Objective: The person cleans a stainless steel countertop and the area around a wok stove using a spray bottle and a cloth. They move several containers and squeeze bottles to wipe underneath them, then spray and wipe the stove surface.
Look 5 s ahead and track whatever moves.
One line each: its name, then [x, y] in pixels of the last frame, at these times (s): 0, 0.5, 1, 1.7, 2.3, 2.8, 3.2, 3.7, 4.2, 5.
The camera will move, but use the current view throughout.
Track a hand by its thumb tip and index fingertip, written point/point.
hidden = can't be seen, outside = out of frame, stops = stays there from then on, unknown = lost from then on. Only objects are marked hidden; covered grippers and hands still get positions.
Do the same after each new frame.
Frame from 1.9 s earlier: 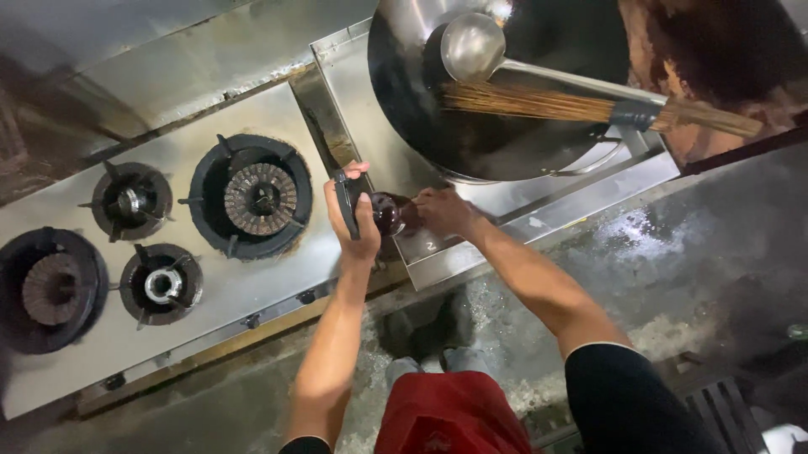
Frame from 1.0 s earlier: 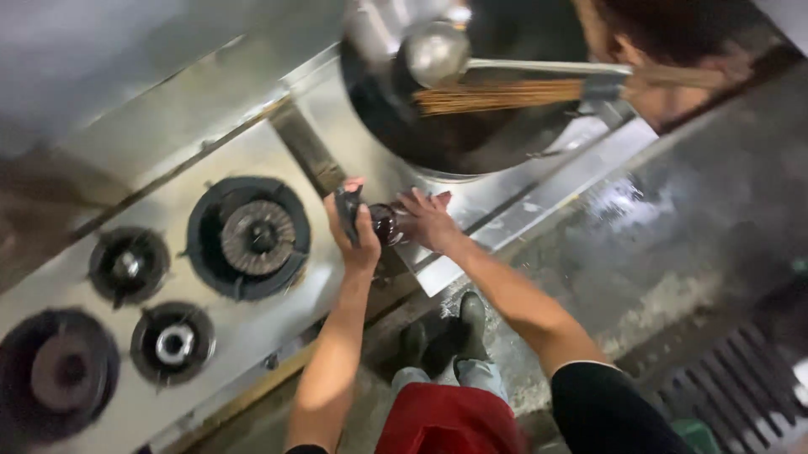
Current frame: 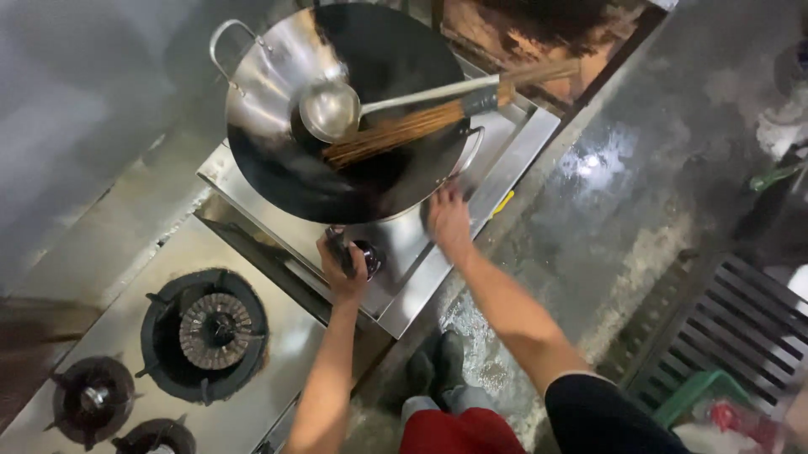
dark spray bottle with black trigger head: [353, 256] [348, 266] [304, 281] [288, 281] [269, 304] [259, 328] [253, 333] [257, 324] [256, 324] [269, 319]
maroon cleaning cloth: [444, 198] [402, 252] [375, 230] [391, 232] [375, 272] [363, 281] [348, 297] [350, 308] [338, 302] [345, 326]
left hand: [350, 242]/[339, 231] [340, 254]/[331, 245] [296, 270]/[281, 260] [285, 265]/[270, 255] [262, 293]/[247, 283] [246, 321]/[236, 310] [242, 324]/[231, 312] [248, 314]/[238, 303] [246, 313]/[237, 302] [264, 308]/[252, 299]
right hand: [434, 204]/[433, 193] [396, 248]/[394, 237] [375, 254]/[374, 231] [380, 274]/[393, 239] [365, 277]/[369, 268] [369, 269]/[358, 265] [348, 282]/[343, 264] [338, 290]/[339, 282] [325, 315]/[324, 298] [333, 327]/[336, 321]

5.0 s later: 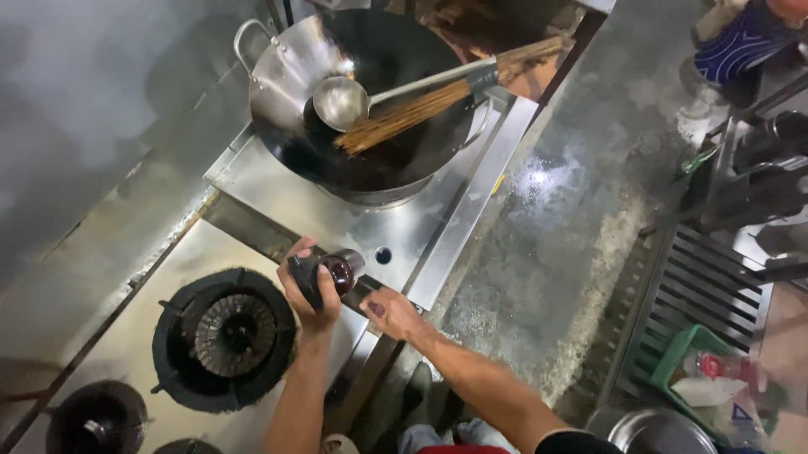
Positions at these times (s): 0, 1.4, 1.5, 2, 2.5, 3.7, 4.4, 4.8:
dark spray bottle with black trigger head: [328, 274] [340, 273] [343, 269] [345, 267] [352, 268] [317, 282] [338, 261] [349, 249]
maroon cleaning cloth: [375, 306] [460, 260] [470, 234] [477, 200] [406, 252] [309, 216] [384, 256] [406, 259]
left hand: [323, 264]/[310, 255] [335, 263]/[322, 254] [338, 261]/[325, 252] [341, 258]/[329, 250] [348, 260]/[336, 251] [308, 281]/[295, 271] [328, 256]/[315, 247] [339, 238]/[329, 231]
right hand: [364, 308]/[365, 304] [460, 257]/[473, 261] [478, 226]/[493, 241] [463, 193]/[483, 176] [415, 263]/[408, 264] [332, 232]/[320, 202] [392, 273]/[384, 279] [418, 258]/[413, 251]

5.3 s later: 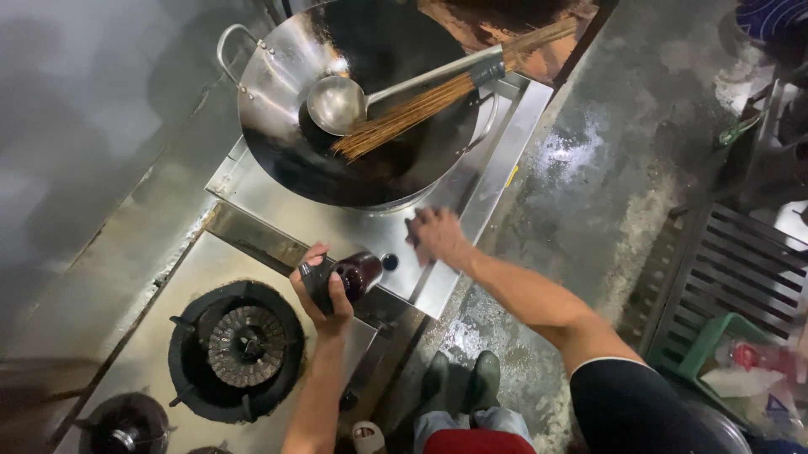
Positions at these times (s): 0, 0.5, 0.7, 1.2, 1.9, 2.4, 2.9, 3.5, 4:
dark spray bottle with black trigger head: [343, 277] [336, 283] [348, 277] [409, 245] [459, 218] [487, 194] [531, 138] [531, 113] [537, 109]
maroon cleaning cloth: [420, 236] [383, 251] [412, 254] [454, 242] [503, 146] [523, 97] [570, 34] outside outside
left hand: [335, 271]/[323, 263] [325, 279]/[314, 268] [341, 272]/[328, 263] [403, 240]/[394, 230] [454, 215]/[445, 197] [486, 195]/[480, 176] [529, 139]/[517, 127] [530, 113]/[516, 106] [537, 105]/[525, 96]
right hand: [409, 244]/[413, 230] [377, 260]/[373, 255] [415, 262]/[411, 255] [462, 252]/[455, 243] [491, 150]/[498, 141] [518, 104]/[525, 90] [598, 15]/[568, 19] outside outside

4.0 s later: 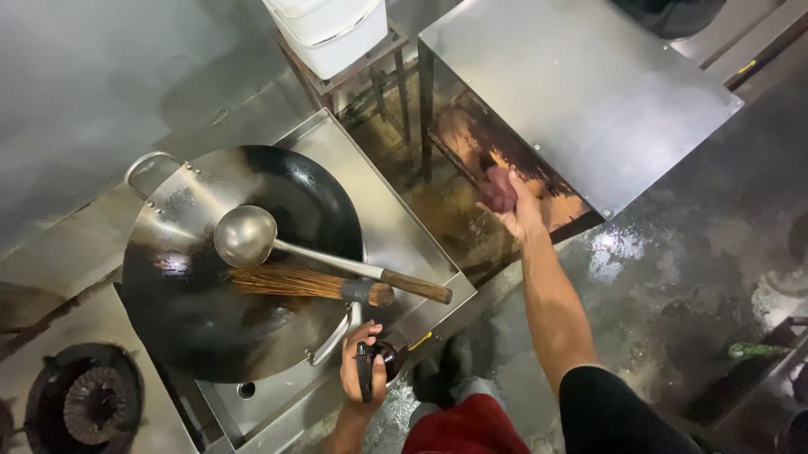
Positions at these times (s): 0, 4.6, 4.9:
maroon cleaning cloth: [497, 189] [349, 182] [302, 150]
right hand: [514, 170]/[494, 170] [354, 178]/[341, 183] [316, 146]/[301, 148]

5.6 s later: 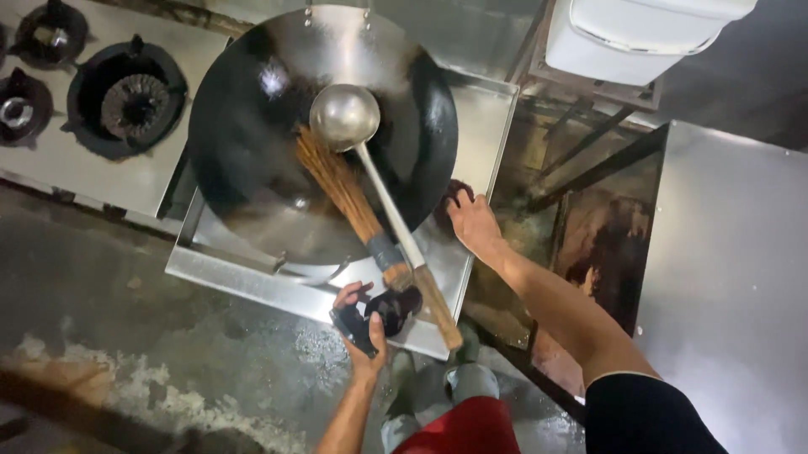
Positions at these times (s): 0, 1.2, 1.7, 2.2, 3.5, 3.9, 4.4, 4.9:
dark spray bottle with black trigger head: [379, 317] [325, 337] [358, 349] [387, 359] [398, 366] [392, 365] [388, 360] [375, 341]
maroon cleaning cloth: [452, 204] [394, 287] [422, 301] [551, 224] [598, 227] [592, 206] [561, 225] [503, 233]
left hand: [377, 313]/[359, 296] [327, 328]/[309, 309] [356, 339]/[339, 319] [387, 353]/[366, 333] [402, 360]/[378, 339] [397, 357]/[375, 337] [393, 354]/[372, 335] [382, 323]/[364, 306]
right hand: [453, 213]/[453, 203] [414, 295]/[399, 267] [428, 307]/[422, 283] [571, 205]/[570, 207] [631, 202]/[613, 209] [619, 166]/[607, 170] [573, 182]/[564, 197] [496, 231]/[515, 203]

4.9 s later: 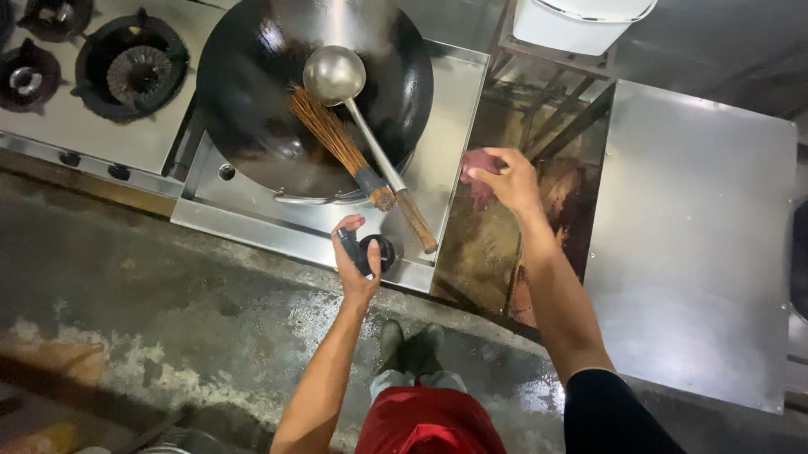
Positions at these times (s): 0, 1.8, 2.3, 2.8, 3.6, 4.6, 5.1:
dark spray bottle with black trigger head: [369, 255] [398, 235] [396, 253] [394, 269] [403, 253] [344, 240] [307, 257]
maroon cleaning cloth: [478, 174] [418, 78] [416, 75] [414, 71] [438, 112] [445, 152] [390, 204]
left hand: [374, 239]/[359, 225] [409, 276]/[391, 259] unknown
right hand: [472, 171]/[488, 148] [412, 107]/[407, 80] [384, 77]/[378, 38] [401, 86]/[390, 71] [443, 117]/[432, 102] [434, 165]/[429, 156] [407, 188]/[389, 189]

